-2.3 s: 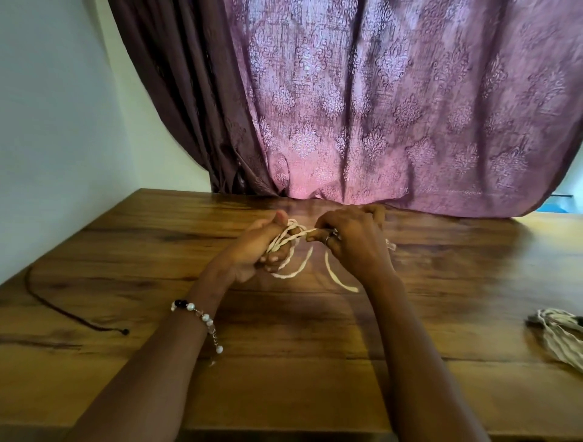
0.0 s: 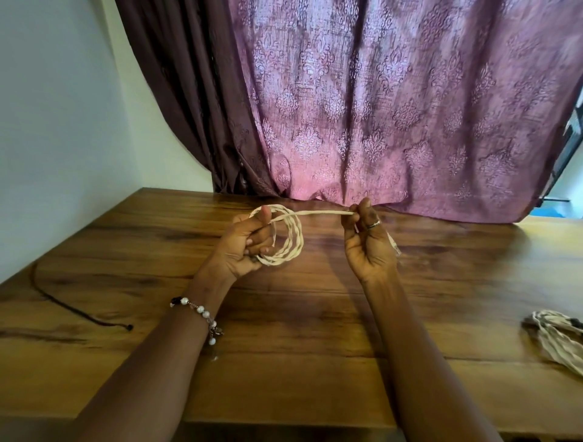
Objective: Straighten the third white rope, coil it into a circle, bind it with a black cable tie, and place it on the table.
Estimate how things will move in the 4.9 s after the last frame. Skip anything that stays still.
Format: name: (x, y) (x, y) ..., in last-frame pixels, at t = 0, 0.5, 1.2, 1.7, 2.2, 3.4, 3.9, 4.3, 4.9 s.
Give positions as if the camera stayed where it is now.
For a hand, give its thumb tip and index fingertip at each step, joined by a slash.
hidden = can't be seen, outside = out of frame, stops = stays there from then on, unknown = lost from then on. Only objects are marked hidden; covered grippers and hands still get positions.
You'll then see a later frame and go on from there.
white twisted rope: (282, 233) (283, 231) (284, 225) (279, 229) (297, 246) (307, 241) (295, 239) (287, 237) (288, 259)
left hand: (275, 210)/(265, 228) (276, 213)/(285, 224) (255, 196)/(267, 221) (248, 195)/(273, 213) (278, 199)/(296, 231) (310, 219)/(314, 225) (277, 215)/(289, 221) (265, 205)/(278, 220) (278, 215)/(284, 234)

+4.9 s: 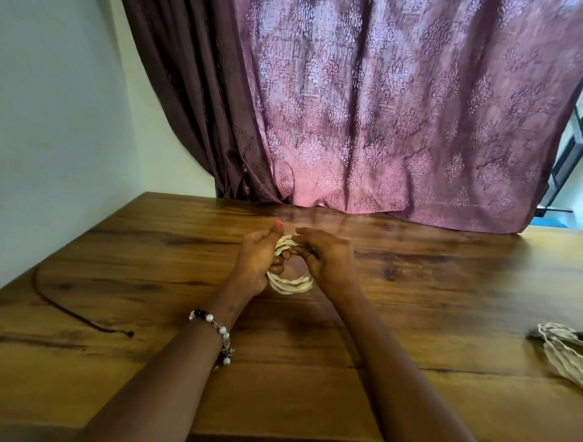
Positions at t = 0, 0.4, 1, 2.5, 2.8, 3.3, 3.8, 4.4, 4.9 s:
white twisted rope: (291, 266) (298, 259) (296, 269) (294, 260) (291, 261) (294, 269) (267, 270) (200, 292) (253, 265)
black cable tie: (70, 314) (70, 314) (70, 314) (70, 314) (70, 314) (70, 314) (70, 314) (28, 304) (232, 258)
left hand: (281, 222)/(287, 241) (287, 224)/(302, 236) (289, 224)/(294, 241) (288, 216)/(292, 235) (285, 219)/(284, 233) (281, 221)/(284, 236) (233, 230)/(244, 244) (117, 333)/(132, 320) (237, 260)/(235, 256)
right hand: (310, 249)/(304, 231) (316, 245)/(313, 235) (302, 258)/(310, 253) (309, 241)/(296, 225) (300, 249)/(293, 221) (299, 234)/(291, 248) (272, 230)/(273, 254) (205, 247)/(206, 269) (259, 225)/(255, 244)

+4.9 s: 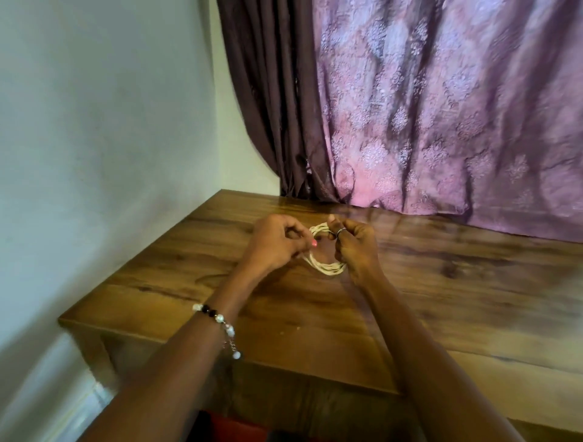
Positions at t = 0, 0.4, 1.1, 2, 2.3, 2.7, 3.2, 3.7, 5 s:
white twisted rope: (325, 250) (358, 245) (364, 249) (361, 250) (363, 251) (360, 246) (361, 250) (359, 250) (365, 248)
black cable tie: (308, 242) hidden hidden hidden hidden (341, 285) (334, 296) hidden (347, 217)
left hand: (314, 244)/(312, 241) (361, 230)/(343, 225) (362, 235)/(353, 231) (357, 238)/(348, 230) (363, 240)/(355, 229) (360, 237)/(343, 226) (358, 236)/(346, 228) (351, 234)/(345, 224) (344, 203)/(353, 208)
right hand: (331, 217)/(328, 232) (372, 220)/(361, 229) (371, 233)/(371, 236) (367, 231)/(365, 235) (373, 232)/(369, 233) (370, 227)/(368, 231) (369, 229)/(364, 231) (360, 227)/(356, 229) (377, 219)/(376, 217)

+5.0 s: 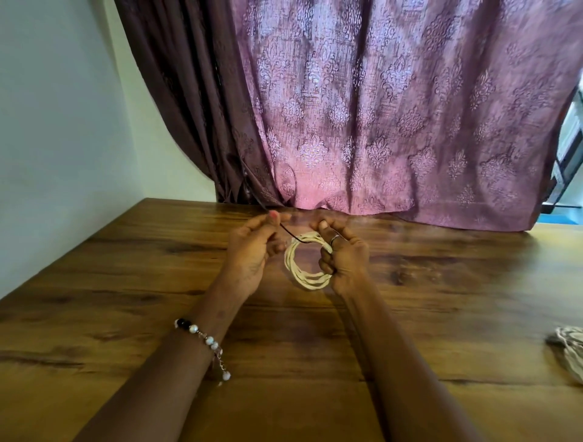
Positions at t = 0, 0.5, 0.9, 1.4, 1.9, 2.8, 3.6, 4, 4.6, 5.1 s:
white twisted rope: (308, 262) (306, 267) (306, 270) (305, 271) (308, 277) (305, 280) (307, 280) (300, 280) (295, 291) (305, 276)
black cable tie: (284, 228) (290, 243) (296, 269) (296, 270) (297, 276) (290, 275) (297, 236) (284, 237) (272, 237) (296, 215)
left hand: (278, 213)/(289, 218) (247, 200)/(256, 204) (297, 233)/(304, 249) (293, 234)/(302, 250) (298, 233)/(305, 249) (293, 223)/(296, 221) (289, 220)/(295, 225) (278, 213)/(279, 220) (262, 210)/(270, 214) (305, 229)/(312, 242)
right hand: (320, 227)/(318, 224) (315, 229)/(309, 228) (309, 230)/(303, 228) (306, 232)/(299, 230) (302, 235)/(295, 237) (296, 246)/(288, 243) (297, 240)/(290, 242) (291, 239)/(283, 249) (276, 257)/(270, 263) (299, 243)/(292, 249)

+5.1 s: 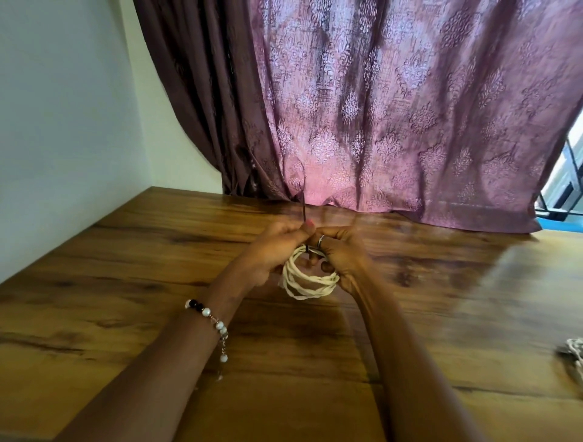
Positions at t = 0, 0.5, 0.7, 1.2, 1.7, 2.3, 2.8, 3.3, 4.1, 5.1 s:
white twisted rope: (310, 272) (311, 272) (309, 269) (315, 279) (291, 266) (288, 261) (288, 259) (297, 244) (311, 268) (298, 268)
black cable tie: (304, 210) (324, 190) (345, 189) (356, 201) (305, 206) (283, 264) (287, 231) (286, 252) (318, 231) (297, 239)
left hand: (313, 225)/(319, 238) (315, 237)/(315, 232) (312, 236)/(314, 235) (323, 245)/(324, 245) (291, 236)/(293, 235) (291, 225)/(294, 225) (293, 235)/(294, 225) (295, 226)/(296, 217) (318, 248)/(314, 235) (301, 252)/(304, 240)
right hand: (306, 239)/(298, 244) (313, 231)/(309, 228) (317, 224)/(312, 223) (338, 218)/(333, 217) (302, 245)/(293, 237) (290, 262)/(282, 245) (294, 256)/(285, 247) (334, 205)/(295, 230) unknown

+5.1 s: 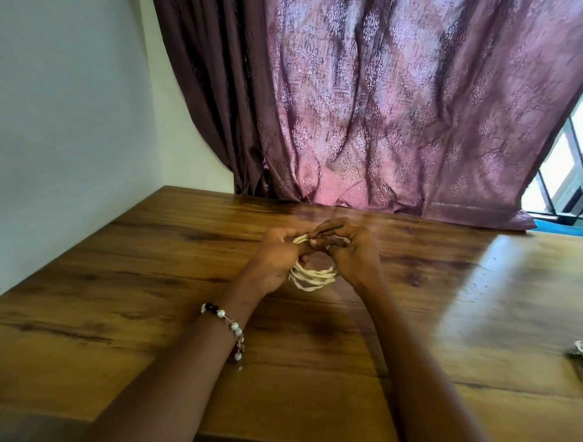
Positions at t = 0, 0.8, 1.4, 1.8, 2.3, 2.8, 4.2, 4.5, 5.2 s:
white twisted rope: (312, 266) (309, 256) (318, 262) (325, 272) (322, 275) (313, 265) (326, 259) (330, 264) (336, 279)
black cable tie: (311, 239) (305, 254) (310, 252) (331, 238) (336, 231) (313, 236) (321, 233) (324, 237) (343, 247)
left hand: (314, 251)/(317, 240) (308, 235)/(311, 232) (321, 243)/(322, 231) (330, 255)/(335, 237) (332, 258)/(323, 252) (315, 245)/(321, 233) (327, 236)/(327, 225) (328, 242)/(331, 231) (341, 257)/(341, 250)
right hand: (323, 242)/(316, 234) (321, 239)/(317, 233) (331, 255)/(317, 253) (336, 252)/(327, 245) (333, 239)/(332, 236) (318, 240)/(316, 231) (332, 250)/(323, 247) (337, 247)/(331, 244) (348, 244)/(342, 239)

